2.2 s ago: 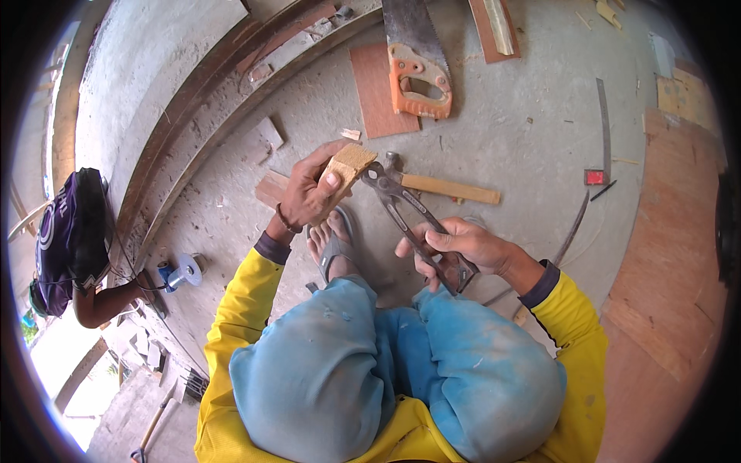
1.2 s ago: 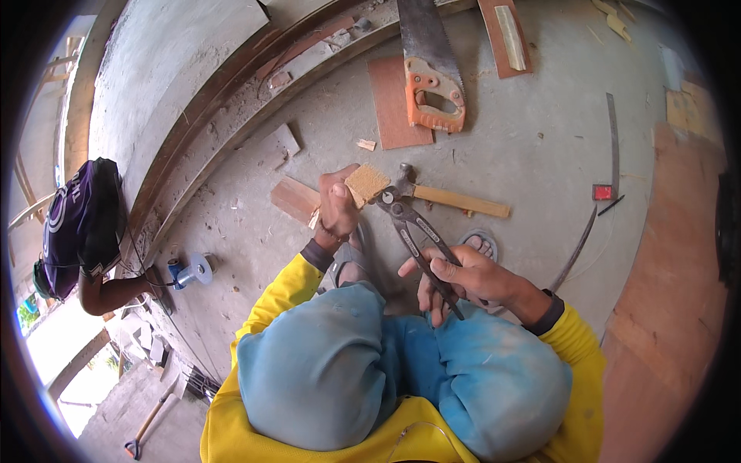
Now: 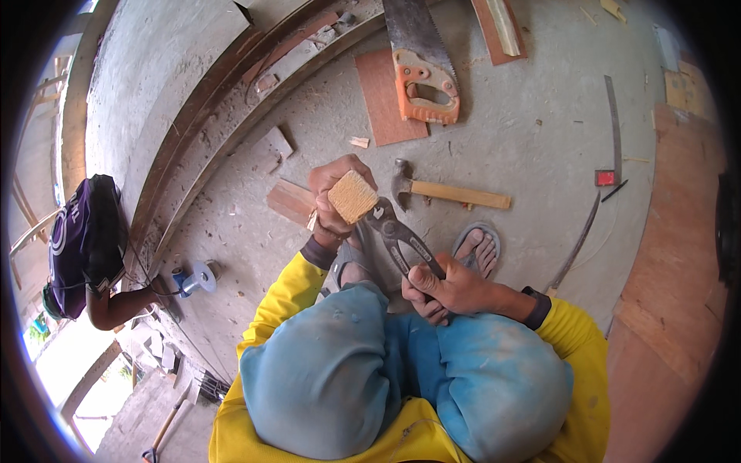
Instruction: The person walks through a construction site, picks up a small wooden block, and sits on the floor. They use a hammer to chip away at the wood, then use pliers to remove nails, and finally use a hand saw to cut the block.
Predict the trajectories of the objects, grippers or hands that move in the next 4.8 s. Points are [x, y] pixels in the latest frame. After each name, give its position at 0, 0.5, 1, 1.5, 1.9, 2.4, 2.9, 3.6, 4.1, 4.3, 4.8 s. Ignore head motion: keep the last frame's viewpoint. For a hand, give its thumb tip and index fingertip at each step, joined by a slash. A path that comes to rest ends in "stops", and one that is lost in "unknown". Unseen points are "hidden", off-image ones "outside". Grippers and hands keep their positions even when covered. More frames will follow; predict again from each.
small wooden block: [352, 197] [359, 195] [357, 201] [384, 180] [307, 189] [380, 189] [371, 165] [372, 165] [372, 183] [378, 186] [368, 186]
metal pincer pliers: [404, 244] [417, 245] [394, 253] [437, 226] [510, 214] [462, 227] [420, 228] [422, 227] [408, 241] [405, 244] [417, 247]
left hand: [311, 202]/[365, 186] [329, 208]/[369, 189] [329, 209]/[377, 190] [361, 173]/[373, 189] [268, 162]/[320, 168] [356, 160]/[387, 186] [340, 155]/[378, 160] [343, 155]/[375, 163] [331, 176]/[384, 177] [321, 181]/[400, 182] [336, 193]/[382, 179]
right hand: [409, 271]/[424, 302] [425, 261]/[421, 297] [401, 282]/[413, 307] [437, 243]/[447, 275] [511, 216]/[517, 216] [467, 240]/[447, 239] [429, 237]/[403, 259] [427, 243]/[411, 276] [405, 273]/[423, 300] [405, 275]/[417, 299] [419, 262]/[411, 301]

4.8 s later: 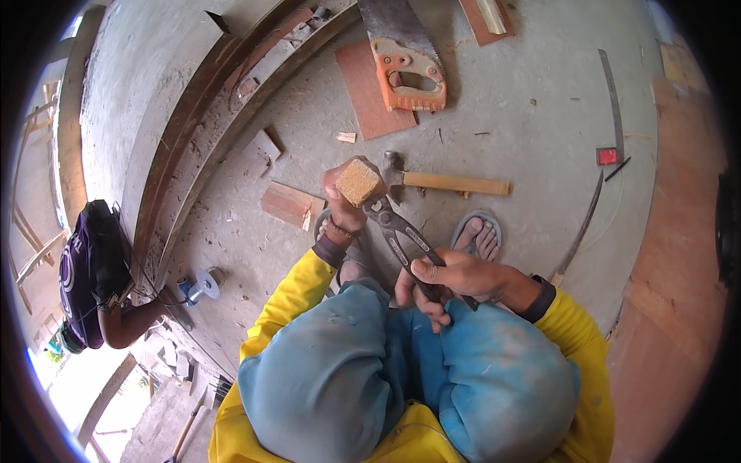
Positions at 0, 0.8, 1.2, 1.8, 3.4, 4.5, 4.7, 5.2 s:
small wooden block: [357, 183] [372, 182] [369, 185] [383, 180] [384, 192] [405, 201] [404, 193] [308, 168]
metal pincer pliers: [409, 243] [413, 242] [407, 242] [472, 197] [417, 261] [415, 247] [412, 234] [474, 197]
left hand: [322, 193]/[372, 174] [322, 182]/[391, 179] [333, 189]/[383, 180] [353, 153]/[389, 170] [339, 187]/[406, 187] [355, 177]/[420, 190] [351, 173]/[420, 192] [256, 177]/[309, 157]
right hand: [411, 260]/[407, 299] [407, 270]/[405, 299] [407, 259]/[415, 293] [468, 196]/[451, 197] [411, 289]/[428, 308] [408, 278]/[420, 296] [406, 264]/[420, 287] [467, 201]/[454, 201]

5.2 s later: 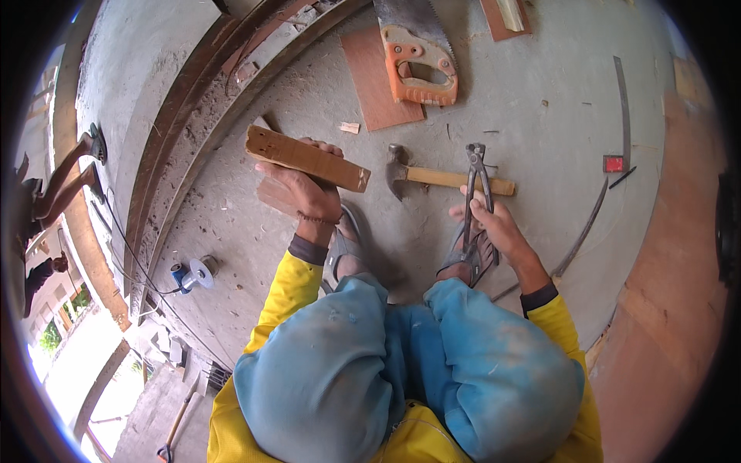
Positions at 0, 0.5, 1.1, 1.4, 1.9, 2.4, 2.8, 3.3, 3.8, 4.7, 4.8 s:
small wooden block: [308, 159] [311, 141] [292, 146] [328, 190] [376, 201] [358, 148] [357, 153] [360, 157] [361, 164] [356, 166] [354, 163]
metal pincer pliers: [478, 197] [420, 212] [412, 188] [422, 155] [431, 158] [403, 224] [406, 221] [414, 215] [407, 225] [421, 237] [419, 234]
left hand: [253, 167]/[309, 147] [262, 143]/[314, 123] [239, 168]/[294, 125] [246, 203]/[321, 173] [382, 191]/[390, 177] [336, 142]/[352, 151] [338, 149]/[354, 157] [348, 154]/[342, 173] [327, 169]/[355, 159] [320, 169]/[365, 156] [317, 165]/[366, 153]
right hand: [472, 200]/[458, 199] [424, 231]/[425, 216] [403, 211]/[411, 205] [387, 177]/[397, 165] [412, 185]/[430, 159] [410, 236]/[385, 220] [410, 233]/[389, 229] [411, 225]/[408, 239] [393, 247]/[401, 264] [425, 248]/[401, 285] [422, 243]/[409, 286]

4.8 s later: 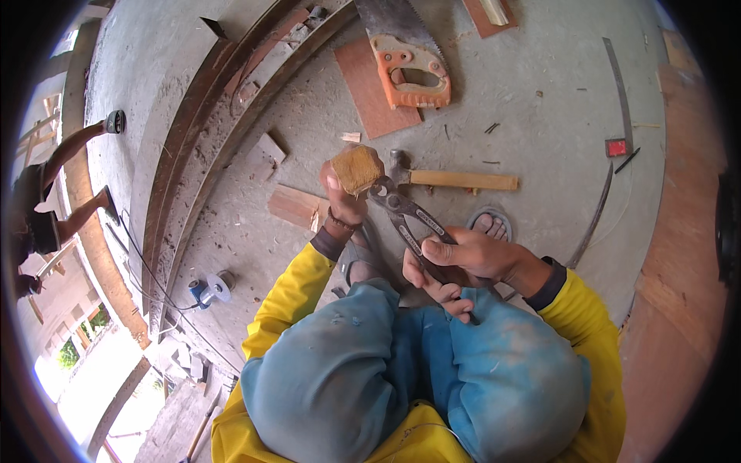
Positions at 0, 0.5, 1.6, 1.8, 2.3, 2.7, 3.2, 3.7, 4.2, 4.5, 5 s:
small wooden block: [357, 170] [358, 187] [376, 187] [360, 187] [381, 185] [363, 180] [377, 178] [389, 178] [389, 175] [375, 175] [372, 162]
metal pincer pliers: [419, 231] [404, 242] [433, 241] [422, 237] [401, 238] [418, 236] [472, 202] [446, 196] [447, 222] [494, 179] [421, 224]
left hand: [321, 174]/[368, 160] [318, 203]/[374, 176] [345, 187]/[373, 166] [326, 191]/[364, 173] [324, 199]/[398, 176] [325, 190]/[368, 166] [337, 149]/[382, 159] [384, 153]/[397, 161] [394, 187]/[371, 180] [364, 169]/[373, 182] [354, 164]/[372, 161]
right hand: [422, 240]/[414, 284] [399, 260]/[407, 296] [432, 251]/[414, 285] [422, 246]/[420, 280] [394, 260]/[394, 272] [414, 252]/[409, 282] [461, 198]/[444, 202] [444, 211]/[444, 195] [443, 216]/[426, 222] [483, 185]/[466, 172] [420, 229]/[393, 222]

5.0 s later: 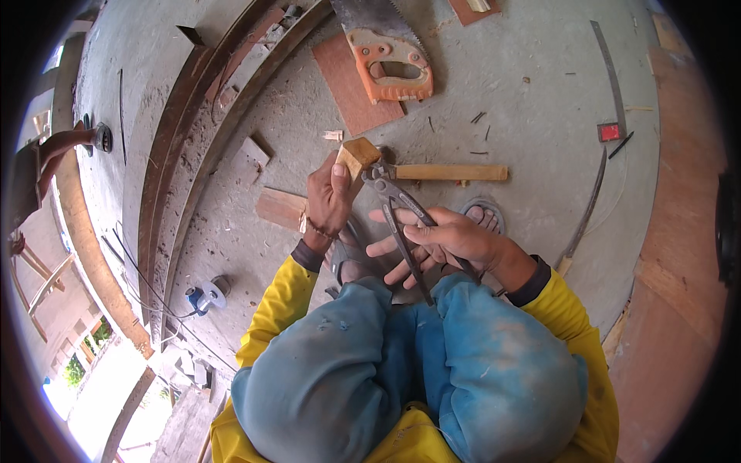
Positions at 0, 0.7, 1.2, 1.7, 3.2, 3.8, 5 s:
small wooden block: [355, 160] [365, 177] [356, 171] [355, 178] [372, 182] [384, 183] [381, 162]
metal pincer pliers: [408, 221] [407, 238] [409, 235] [403, 241] [461, 193] [478, 195] [428, 228]
left hand: [336, 162]/[356, 158] [333, 181]/[363, 169] [323, 180]/[368, 170] [333, 183]/[354, 174] [338, 154]/[375, 159] [370, 150]/[391, 160] [366, 162]/[377, 152]
right hand: [406, 227]/[379, 220] [411, 232]/[399, 269] [406, 236]/[393, 257] [400, 229]/[395, 266] [454, 182]/[439, 172] [476, 191]/[465, 175] [431, 230]/[401, 223]

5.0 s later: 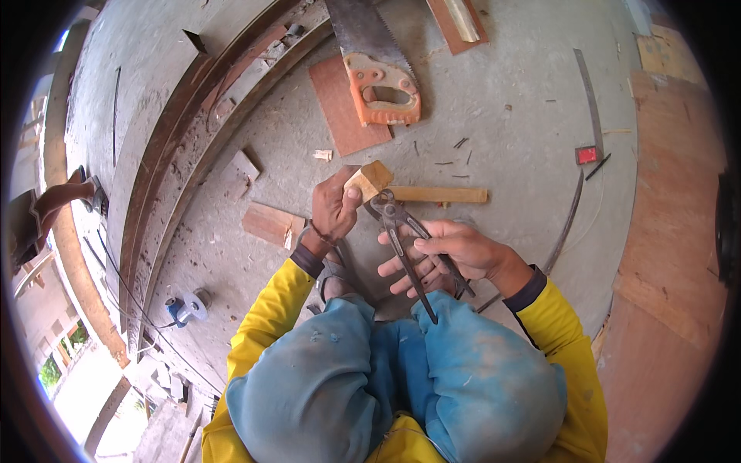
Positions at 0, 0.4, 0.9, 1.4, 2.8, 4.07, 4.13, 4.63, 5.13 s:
small wooden block: [368, 182] [357, 177] [340, 193] [362, 177] [343, 205] [323, 225] [320, 224] [309, 233] [312, 234]
metal pincer pliers: [412, 245] [390, 237] [382, 260] [397, 248] [467, 201] [515, 195] stops
machete with wooden handle: [563, 238] [563, 238] [563, 238] [563, 238] [563, 238] [562, 246] [564, 245] [341, 228] [351, 211]
left hand: [355, 181]/[365, 173] [316, 168]/[353, 171] [348, 193]/[362, 195] [340, 174]/[351, 179] [310, 175]/[354, 190] [309, 210]/[332, 216] [309, 208]/[333, 214] [302, 230]/[319, 221] [306, 231]/[323, 225]
right hand: [415, 247]/[386, 240] [384, 249]/[374, 264] [369, 265]/[371, 284] [386, 246]/[363, 252] [465, 190]/[457, 174] [537, 283]/[555, 275] [539, 283]/[556, 275] [412, 252]/[419, 241] [414, 246]/[424, 235]

